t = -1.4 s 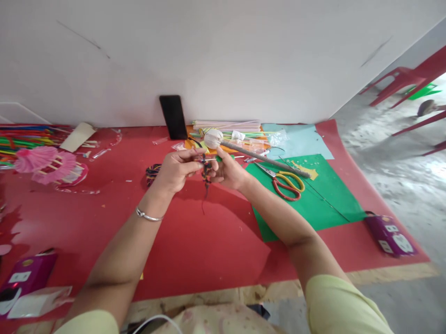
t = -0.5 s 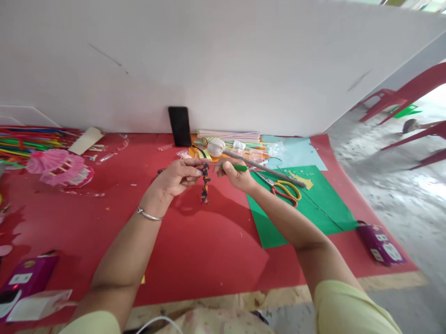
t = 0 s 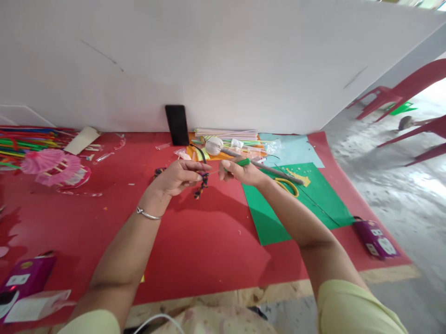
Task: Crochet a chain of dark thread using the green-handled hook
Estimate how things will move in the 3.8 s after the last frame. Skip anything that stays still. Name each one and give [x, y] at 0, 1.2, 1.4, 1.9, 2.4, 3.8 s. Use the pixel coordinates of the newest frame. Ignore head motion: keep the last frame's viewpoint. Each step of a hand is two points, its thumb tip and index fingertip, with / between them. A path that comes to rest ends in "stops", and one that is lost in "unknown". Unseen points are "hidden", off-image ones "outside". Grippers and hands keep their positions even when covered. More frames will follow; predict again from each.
green-handled crochet hook: [237, 164] [213, 160] [214, 162] [214, 157] [213, 159] [209, 148]
dark multicolored crochet chain: [203, 184] [205, 181] [205, 175] [200, 172] stops
left hand: [204, 179]/[210, 170] [204, 170]/[206, 158] [206, 171]/[207, 161] [203, 167]/[203, 155] [203, 168]/[203, 157] [200, 149]/[194, 152]
right hand: [220, 159]/[220, 179] [206, 144]/[211, 166] [206, 148]/[209, 165] [208, 143]/[207, 164] [208, 140]/[210, 165] [199, 159]/[199, 162]

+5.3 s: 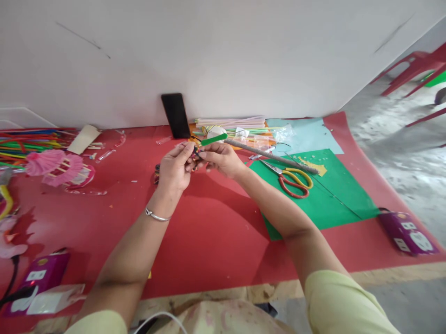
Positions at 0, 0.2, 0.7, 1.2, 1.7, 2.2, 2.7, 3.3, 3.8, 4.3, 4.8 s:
green-handled crochet hook: [210, 140] [210, 140] [209, 140] [211, 141] [212, 143] [213, 145] [214, 147] [212, 148] stops
dark multicolored crochet chain: [197, 159] [198, 158] [196, 157] [196, 157] [198, 158] [198, 160] [199, 162] [202, 163] [198, 164] [197, 164] [201, 170]
left hand: [198, 140]/[192, 148] [199, 140]/[192, 150] [196, 140]/[191, 150] [199, 140]/[193, 151] [199, 142]/[194, 151] [201, 142]/[196, 149] [202, 143]/[197, 149] [203, 145]/[197, 148] [200, 151]/[196, 142] [197, 149]/[195, 143] [198, 160]/[197, 148]
right hand: [198, 153]/[198, 154] [200, 150]/[198, 155] [202, 150]/[199, 156] [201, 153]/[198, 156] [200, 155]/[198, 158] [200, 155]/[199, 159] [201, 154]/[200, 159] [205, 139]/[208, 153] [206, 136]/[204, 155] [206, 134]/[205, 153] [206, 134]/[205, 160]

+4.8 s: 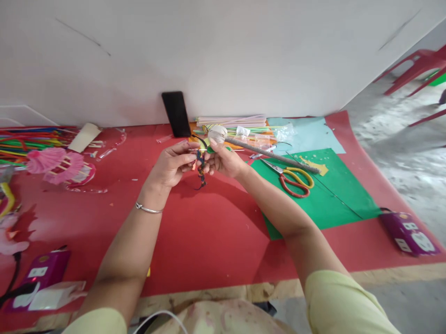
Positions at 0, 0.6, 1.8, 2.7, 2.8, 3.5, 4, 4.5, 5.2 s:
green-handled crochet hook: [212, 150] [210, 152] [205, 142] [200, 139] [199, 139] [211, 151] [213, 148] stops
dark multicolored crochet chain: [201, 169] [199, 163] [196, 167] [189, 169] [187, 169] [199, 164] [199, 161] stops
left hand: [198, 158]/[198, 146] [196, 157]/[196, 149] [191, 140]/[184, 146] [188, 137]/[181, 144] [188, 137]/[180, 144] [201, 147]/[196, 147] [198, 153]/[196, 142] stops
right hand: [206, 133]/[206, 159] [205, 141]/[201, 162] [183, 171]/[204, 167] [185, 174]/[190, 170] [187, 171]/[189, 169] [203, 136]/[206, 154] [210, 135]/[209, 152] [212, 134]/[209, 153] [218, 127]/[209, 153]

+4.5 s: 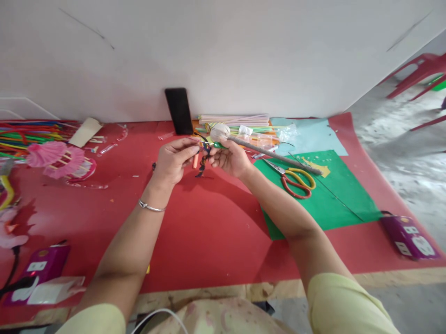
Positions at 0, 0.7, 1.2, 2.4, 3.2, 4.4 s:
dark multicolored crochet chain: [204, 159] [205, 158] [203, 159] [206, 160] [206, 163] [204, 169]
right hand: [215, 133]/[212, 151] [222, 125]/[212, 151] [213, 133]/[211, 153] [213, 136]/[214, 153] [214, 146]/[211, 160] [206, 158]/[205, 160]

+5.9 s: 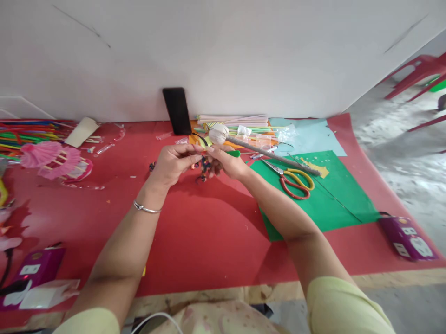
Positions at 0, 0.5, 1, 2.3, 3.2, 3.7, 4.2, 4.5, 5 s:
green-handled crochet hook: [224, 153] [223, 151] [220, 151] [227, 152] [226, 156] [231, 149] [226, 164] [224, 172] [227, 150]
dark multicolored crochet chain: [205, 167] [203, 163] [209, 171] [205, 181] [204, 181] [208, 173] [209, 166] [207, 169] [206, 180]
left hand: [205, 158]/[203, 151] [206, 155]/[201, 142] [205, 163]/[208, 150] [208, 173]/[208, 175] [204, 174]/[205, 174] [207, 167]/[206, 165] [207, 160]/[207, 145] [210, 161]/[210, 143] [201, 173]/[212, 165]
right hand: [205, 146]/[206, 158] [208, 141]/[207, 155] [216, 136]/[209, 157] [209, 150]/[220, 166] [205, 161]/[228, 166] [212, 142]/[218, 161] unknown

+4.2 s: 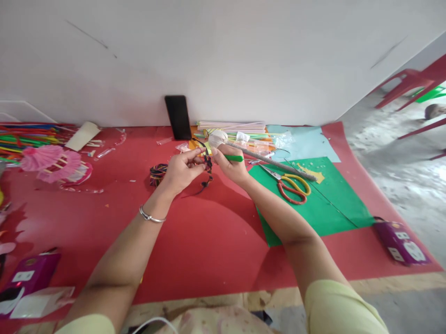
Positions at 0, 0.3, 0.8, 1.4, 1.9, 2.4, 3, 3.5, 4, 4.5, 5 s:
green-handled crochet hook: [225, 169] [223, 177] [227, 155] [227, 158] [214, 171] [220, 179] [222, 171] [226, 164] [220, 173] [230, 158] [224, 158]
dark multicolored crochet chain: [209, 171] [207, 174] [206, 184] [206, 183] [200, 177] [203, 160] [193, 176] [192, 175] [198, 170] [197, 172] [203, 168]
left hand: [207, 165]/[207, 150] [211, 165]/[210, 149] [201, 177]/[212, 170] [198, 176]/[208, 168] [201, 167]/[204, 154] [203, 165]/[204, 157] [193, 169]/[197, 166] [199, 163]/[200, 161] [200, 160]/[200, 159] [201, 163]/[201, 162] [202, 157]/[205, 156]

